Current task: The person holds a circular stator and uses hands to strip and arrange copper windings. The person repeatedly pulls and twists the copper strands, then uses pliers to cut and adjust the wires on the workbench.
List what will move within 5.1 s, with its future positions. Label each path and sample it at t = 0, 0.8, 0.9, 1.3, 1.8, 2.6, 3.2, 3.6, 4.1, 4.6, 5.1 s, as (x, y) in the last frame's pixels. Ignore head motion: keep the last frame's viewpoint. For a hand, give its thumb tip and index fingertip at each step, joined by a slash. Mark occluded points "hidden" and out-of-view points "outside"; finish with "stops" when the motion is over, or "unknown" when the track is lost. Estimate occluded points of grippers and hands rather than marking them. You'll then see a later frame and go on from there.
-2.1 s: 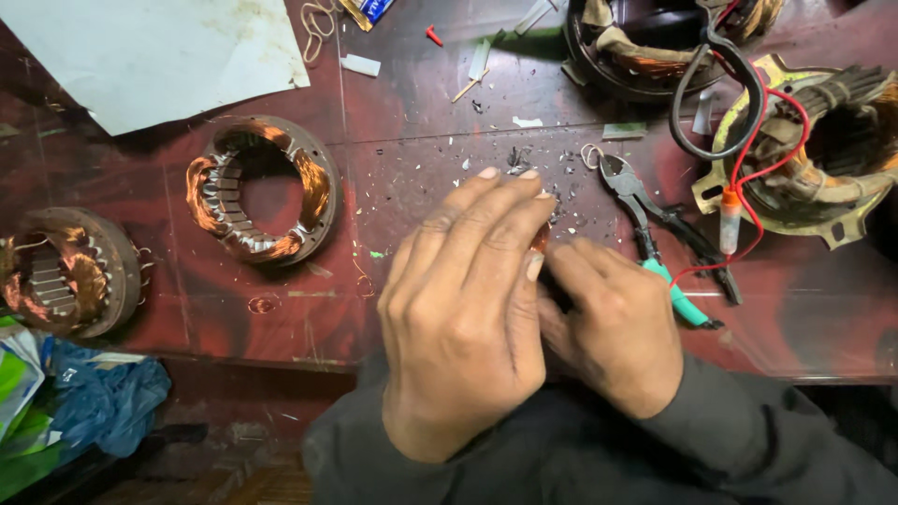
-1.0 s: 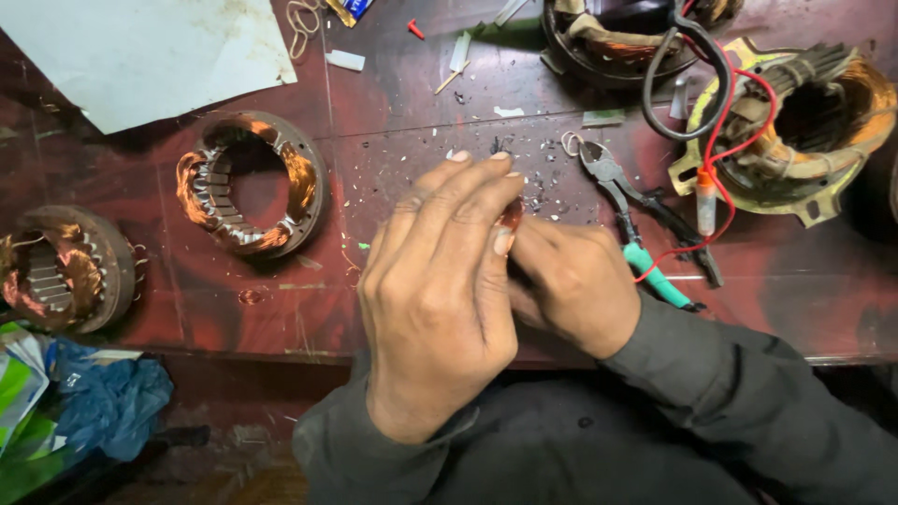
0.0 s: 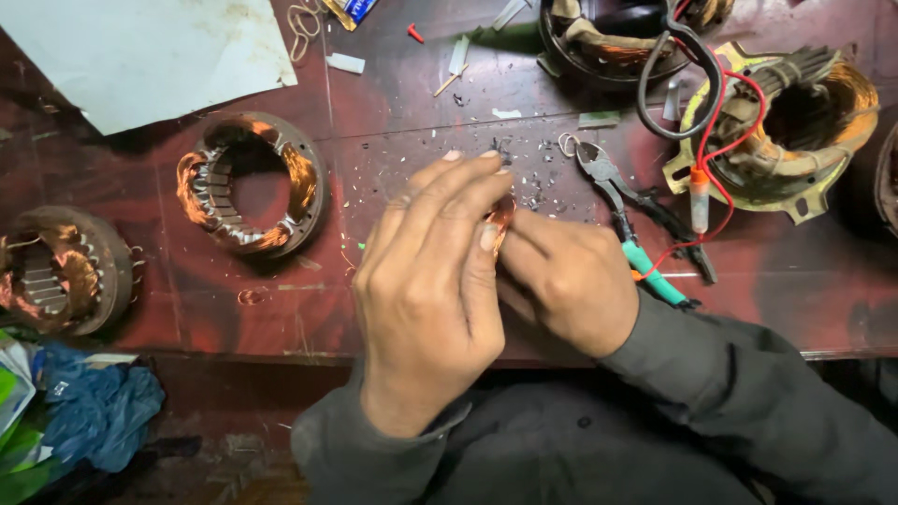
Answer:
round stator with copper windings: (466, 238) (459, 248) (450, 249) (457, 253) (464, 256) (465, 255) (461, 250) (462, 253) (469, 249) (465, 258) (466, 271)
left hand: (487, 221)/(498, 183) (465, 232)/(478, 193) (447, 236)/(465, 195) (446, 256)/(454, 199) (473, 251)/(471, 193) (473, 242)/(482, 187) (474, 238)/(481, 183) (470, 242)/(473, 183) (478, 248)/(484, 185) (470, 243)/(477, 190) (378, 274)/(391, 229)
right hand: (491, 278)/(492, 235) (505, 276)/(507, 243) (533, 256)/(541, 229) (481, 273)/(511, 221) (499, 271)/(503, 232) (501, 281)/(493, 246) (484, 285)/(481, 247) (501, 269)/(498, 235) (487, 278)/(488, 263) (503, 275)/(507, 239) (506, 281)/(514, 247)

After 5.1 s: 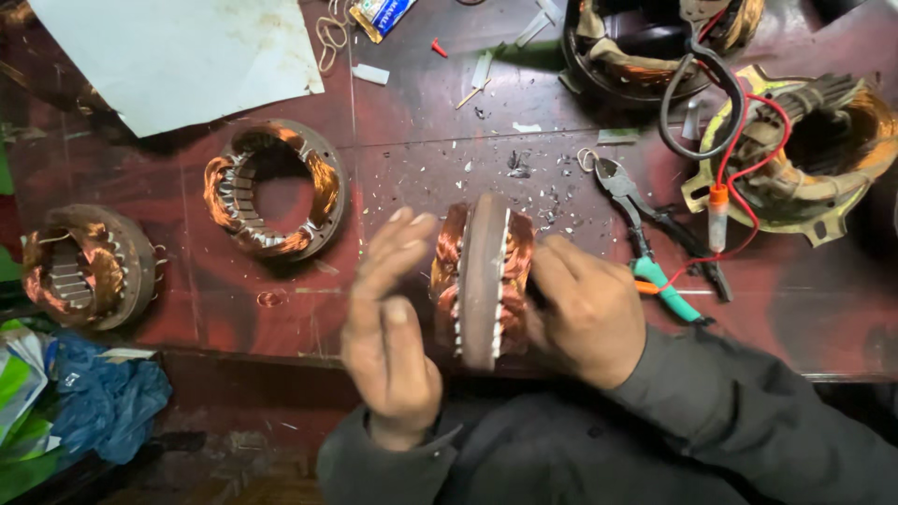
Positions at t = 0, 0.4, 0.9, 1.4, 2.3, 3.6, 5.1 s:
round stator with copper windings: (483, 283) (492, 284) (487, 290) (488, 290) (487, 301) (501, 274) (511, 259)
bundle of copper wire strands: hidden hidden hidden hidden (538, 298) (575, 324) (555, 298)
left hand: (405, 285)/(419, 241) (466, 281)/(457, 238) (457, 266)/(451, 234) (462, 274)/(451, 238) (446, 304)/(458, 255) (493, 321)/(473, 252) (507, 284)/(485, 226)
right hand: (522, 294)/(532, 261) (550, 287)/(542, 256) (531, 314)/(521, 288) (521, 305)/(524, 257) (539, 309)/(548, 273) (599, 352)/(586, 295) (566, 269)/(575, 260)

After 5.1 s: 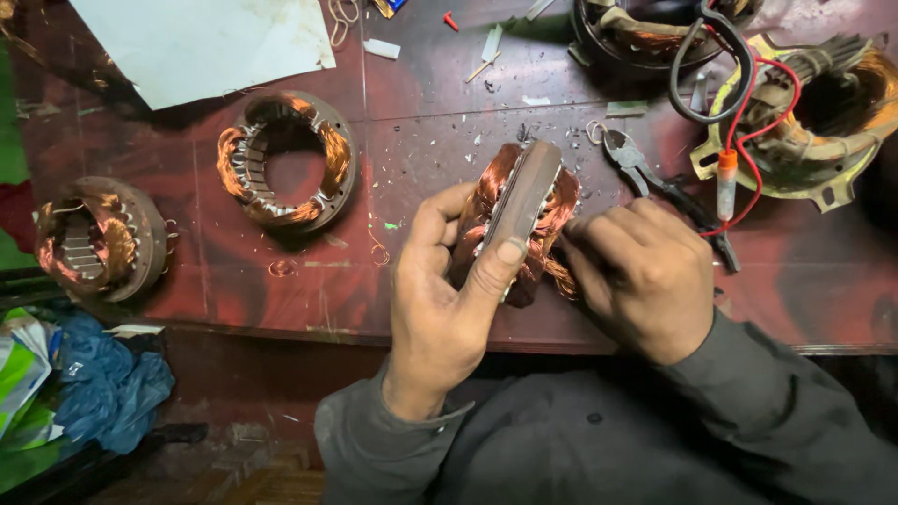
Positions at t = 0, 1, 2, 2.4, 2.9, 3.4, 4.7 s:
round stator with copper windings: (515, 224) (485, 207) (496, 221) (504, 219) (501, 215) (503, 219) (514, 220)
left hand: (511, 247)/(490, 193) (335, 227)/(393, 251) (494, 260)/(437, 197) (499, 257)/(439, 192) (493, 251)/(435, 186) (502, 250)/(439, 181) (475, 207)/(470, 171)
right hand: (568, 242)/(578, 232) (570, 181)/(587, 167) (555, 255)/(549, 236) (605, 285)/(555, 250) (573, 227)/(560, 195) (562, 239)/(561, 213) (547, 245)/(550, 212)

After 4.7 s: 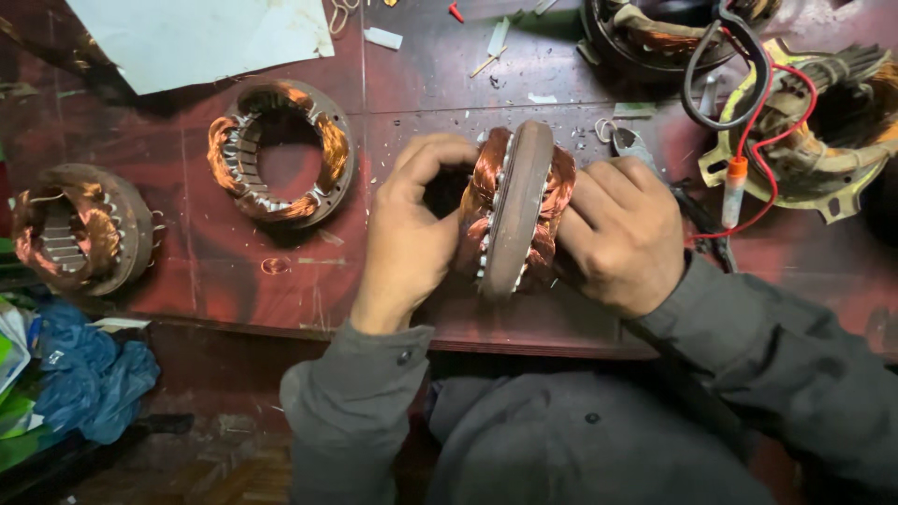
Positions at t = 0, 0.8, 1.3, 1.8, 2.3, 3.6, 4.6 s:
round stator with copper windings: (516, 210) (525, 207) (527, 206) (529, 209) (525, 219) (514, 203) (492, 206)
left hand: (477, 198)/(474, 160) (494, 194)/(488, 152) (498, 204)/(468, 105) (492, 221)/(502, 86) (491, 209)/(506, 102) (494, 182)/(487, 120) (459, 185)/(477, 109)
right hand: (550, 236)/(554, 203) (568, 234)/(566, 212) (576, 245)/(574, 208) (585, 252)/(569, 212) (575, 243)/(571, 215) (562, 247)/(544, 208) (539, 242)/(538, 211)

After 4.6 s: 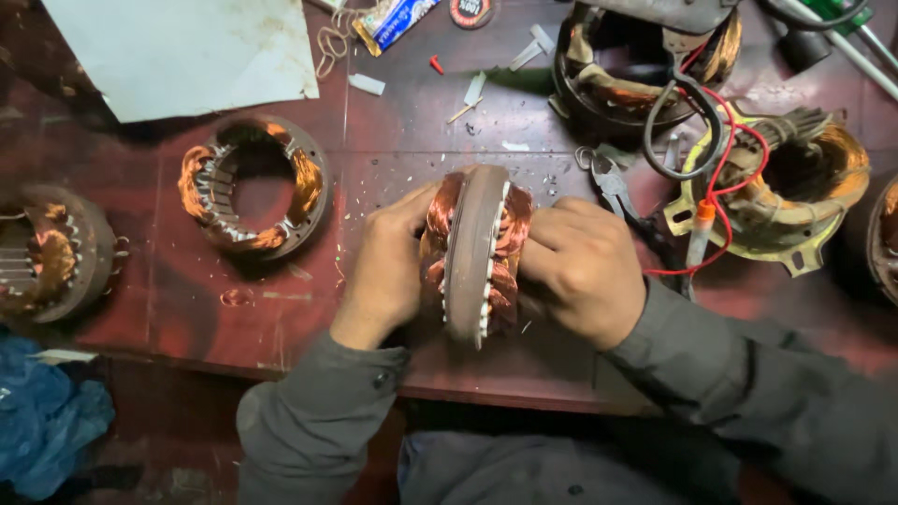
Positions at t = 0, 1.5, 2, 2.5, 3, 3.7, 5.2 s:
round stator with copper windings: (477, 255) (446, 260) (456, 255) (446, 257) (464, 264) (480, 280) (471, 309)
bundle of copper wire strands: hidden (522, 283) (510, 299) (530, 288) (591, 269) stops
left hand: (447, 235)/(466, 168) (366, 253)/(397, 213) (463, 299)/(408, 209) (447, 288)/(399, 208) (489, 311)/(424, 220) (446, 268)/(452, 235) (511, 331)/(503, 257)
right hand: (520, 291)/(520, 261) (557, 288)/(536, 257) (544, 326)/(538, 296) (568, 290)/(585, 274) (561, 400)/(520, 362) (546, 340)/(520, 305) (519, 336)/(523, 320)

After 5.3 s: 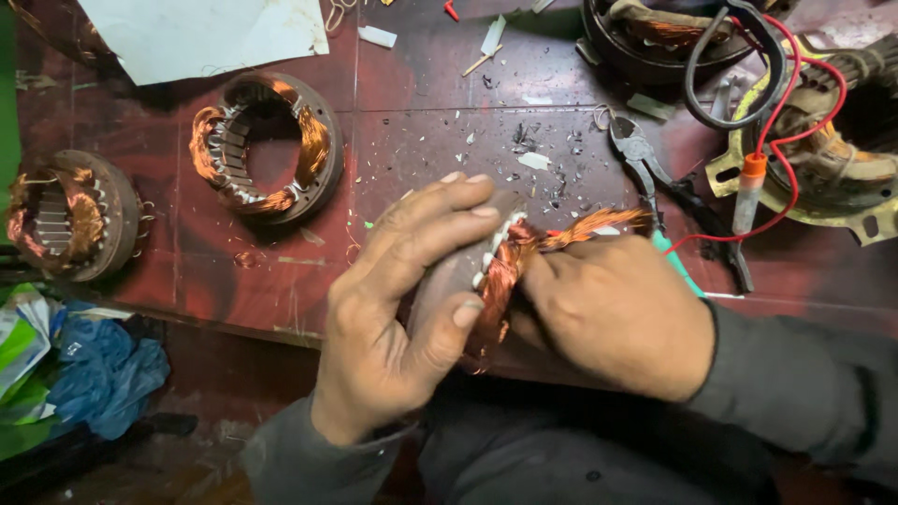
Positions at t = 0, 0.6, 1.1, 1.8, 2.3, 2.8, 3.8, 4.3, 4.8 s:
round stator with copper windings: (470, 278) (504, 275) (512, 279) (509, 278) (510, 282) (523, 277) (518, 292) (507, 294) (482, 291)
left hand: (481, 297)/(482, 216) (527, 306)/(528, 224) (546, 301)/(547, 218) (548, 295)/(552, 219) (550, 298)/(554, 227) (556, 300)/(558, 234) (552, 298)/(550, 229) (418, 283)/(427, 261) (452, 295)/(459, 263)
right hand: (532, 309)/(553, 286) (544, 317)/(547, 264) (579, 315)/(584, 292) (533, 320)/(551, 278) (538, 320)/(556, 282) (553, 309)/(568, 293) (534, 321)/(549, 295) (543, 332)/(548, 304) (551, 309)/(562, 297)

